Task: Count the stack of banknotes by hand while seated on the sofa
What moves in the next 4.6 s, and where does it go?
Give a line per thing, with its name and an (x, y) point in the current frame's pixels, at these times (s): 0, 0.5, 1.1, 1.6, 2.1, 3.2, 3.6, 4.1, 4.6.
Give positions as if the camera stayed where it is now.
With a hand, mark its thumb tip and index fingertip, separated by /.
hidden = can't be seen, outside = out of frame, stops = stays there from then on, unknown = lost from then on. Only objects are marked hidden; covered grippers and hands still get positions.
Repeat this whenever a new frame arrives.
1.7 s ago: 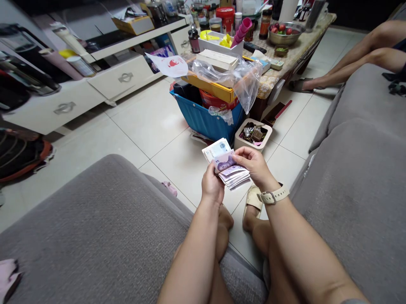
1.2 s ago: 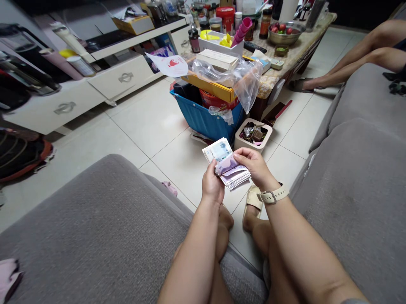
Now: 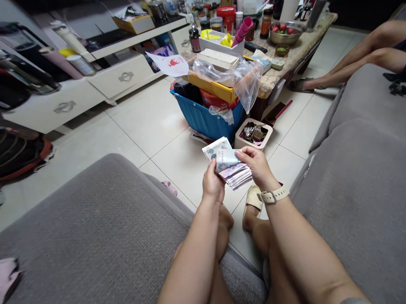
left hand: (215, 158)/(221, 155) (216, 158)/(223, 156) (225, 161)/(226, 159) (216, 159)/(222, 156) (214, 159)/(221, 155) (227, 162)/(228, 163) (226, 161)/(230, 163) (217, 159)/(225, 157) (222, 160)/(227, 158)

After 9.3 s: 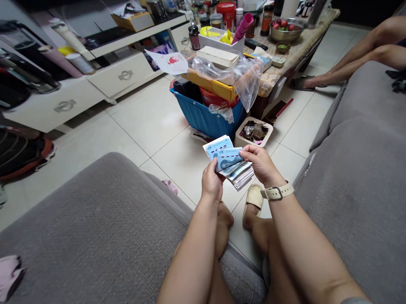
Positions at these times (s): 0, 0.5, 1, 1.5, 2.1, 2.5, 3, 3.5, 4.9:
left hand: (217, 157)/(223, 156) (219, 158)/(224, 157) (226, 161)/(226, 160) (216, 157)/(222, 155) (215, 156)/(221, 153) (217, 157)/(221, 155) (225, 161)/(226, 160) (218, 158)/(224, 157) (225, 161)/(226, 160)

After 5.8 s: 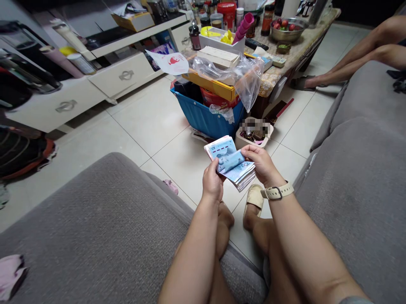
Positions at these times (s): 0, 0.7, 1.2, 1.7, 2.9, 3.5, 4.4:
left hand: (218, 158)/(223, 156) (218, 158)/(223, 161) (221, 159)/(226, 162) (218, 158)/(224, 159) (226, 158)/(228, 155) (219, 156)/(224, 156) (221, 157)/(225, 157)

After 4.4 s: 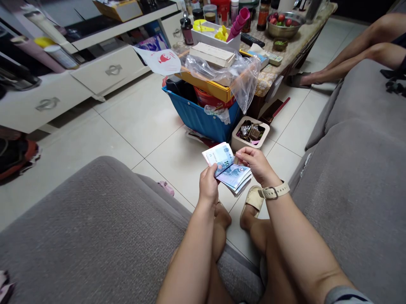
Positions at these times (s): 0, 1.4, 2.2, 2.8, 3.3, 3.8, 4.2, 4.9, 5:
right hand: (235, 153)/(238, 158) (236, 155)/(238, 157) (235, 155)/(239, 158) (233, 160)/(237, 164) (232, 159)/(238, 165) (232, 160)/(236, 165) (232, 162)/(233, 163) (235, 155)/(236, 161) (235, 155)/(239, 159)

